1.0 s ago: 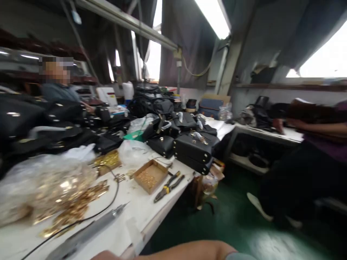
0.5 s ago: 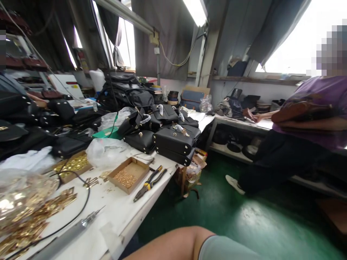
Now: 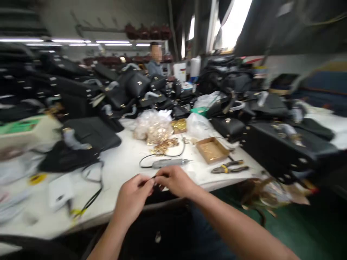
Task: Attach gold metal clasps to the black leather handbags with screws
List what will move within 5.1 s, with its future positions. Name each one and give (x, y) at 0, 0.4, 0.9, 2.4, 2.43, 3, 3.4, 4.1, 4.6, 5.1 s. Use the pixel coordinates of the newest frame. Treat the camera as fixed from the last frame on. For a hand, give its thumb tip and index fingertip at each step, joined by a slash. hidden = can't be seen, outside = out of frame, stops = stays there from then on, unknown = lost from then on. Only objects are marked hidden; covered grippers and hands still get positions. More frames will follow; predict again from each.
black leather handbag: (160, 225) (150, 229) (151, 229) (152, 235) stops
gold metal clasp: hidden (150, 175) (150, 176) (151, 184) stops
left hand: (155, 179)/(152, 184) (149, 177)/(150, 180) (149, 179)/(152, 176) (149, 191)/(153, 184) (149, 191)/(153, 184) (149, 189)/(153, 184) (149, 190)/(153, 185) (150, 189)/(154, 185) (149, 189)/(153, 188) (150, 190)/(153, 191)
right hand: (152, 182)/(153, 187) (151, 175)/(151, 181) (150, 177)/(152, 185) (155, 187)/(148, 183) (155, 186)/(148, 183) (156, 186)/(148, 181) (156, 186)/(147, 181) (156, 186)/(148, 181) (157, 186)/(151, 186) (158, 187)/(152, 187)

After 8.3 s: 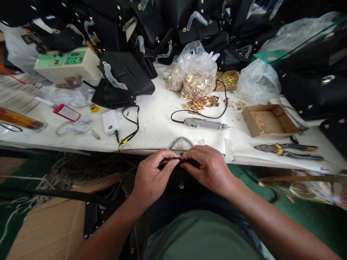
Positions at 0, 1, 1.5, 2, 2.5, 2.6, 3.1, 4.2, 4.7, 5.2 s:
black leather handbag: (182, 181) (179, 180) (178, 180) (178, 180) (178, 180) (178, 180) (178, 179) (190, 195) (193, 198) (195, 189)
gold metal clasp: (180, 157) (181, 144) (180, 144) (179, 145) (180, 144) (180, 144) (180, 142) (189, 162) (192, 167) (196, 173)
left hand: (176, 160)/(177, 158) (182, 145)/(181, 142) (181, 145)/(181, 142) (179, 152)/(182, 137) (178, 151)/(183, 146) (177, 151)/(182, 146) (178, 148)/(183, 143) (187, 170)/(193, 165) (190, 169)/(194, 172) (194, 175)/(197, 182)
right hand: (183, 164)/(182, 161) (184, 152)/(184, 155) (184, 152)/(185, 156) (183, 151)/(186, 155) (184, 150)/(185, 154) (184, 150)/(184, 154) (182, 146)/(183, 150) (192, 160)/(193, 166) (195, 168)/(195, 176) (200, 175)/(198, 176)

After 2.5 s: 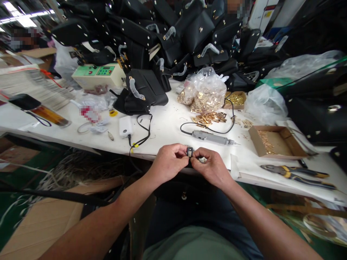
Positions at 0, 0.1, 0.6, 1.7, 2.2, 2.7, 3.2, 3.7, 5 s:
black leather handbag: (185, 188) (185, 188) (185, 187) (196, 204) (198, 208) (200, 200) (200, 192) (202, 186) (203, 188)
gold metal clasp: (190, 153) (189, 153) (190, 151) (197, 171) (199, 177) (202, 184) (204, 161) stops
left hand: (187, 159)/(192, 155) (186, 160)/(191, 155) (188, 157)/(192, 152) (194, 178)/(201, 175) (197, 179)/(200, 182) (200, 186)/(202, 194) (203, 159)/(204, 163) (203, 158)/(203, 164) (198, 170)/(203, 167)
right hand: (193, 160)/(193, 164) (193, 160)/(193, 164) (192, 156)/(191, 160) (201, 169)/(201, 176) (202, 179)/(202, 186) (205, 186)/(203, 188) (206, 160)/(204, 161) (206, 159)/(205, 161) (204, 158)/(202, 160)

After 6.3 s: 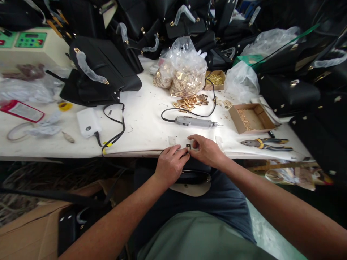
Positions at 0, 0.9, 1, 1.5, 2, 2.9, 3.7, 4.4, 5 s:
black leather handbag: (191, 175) (189, 173) (190, 172) (191, 176) (194, 167) (191, 174) stops
gold clasp backing plate: hidden hidden hidden hidden (225, 103) (189, 147) (188, 150) stops
right hand: (191, 151)/(188, 140) (192, 151)/(190, 143) (192, 151)/(190, 145) (191, 150)/(187, 144) (225, 105)/(225, 103) (191, 145)/(190, 145) stops

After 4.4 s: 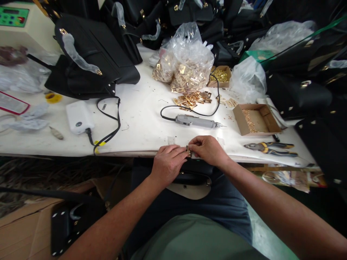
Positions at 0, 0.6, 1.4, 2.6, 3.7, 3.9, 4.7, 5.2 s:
right hand: (189, 147)/(188, 149) (189, 147)/(189, 148) (192, 156)/(187, 149) (193, 155)/(186, 149) (193, 154)/(190, 150) (193, 154)/(190, 150) (194, 154)/(189, 152) (201, 142)/(198, 135)

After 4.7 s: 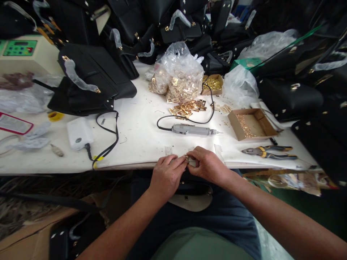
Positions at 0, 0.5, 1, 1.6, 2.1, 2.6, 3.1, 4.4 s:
gray electric screwdriver: (193, 130) (193, 130) (190, 124) (251, 91) (243, 93) (227, 118) (226, 121) (210, 136)
right hand: (191, 164)/(187, 161) (197, 151)/(194, 144) (193, 129)/(194, 126) (236, 88)/(235, 98) (229, 90)/(229, 101) (213, 112)/(214, 121) (213, 114)/(215, 123) (197, 130)/(200, 139)

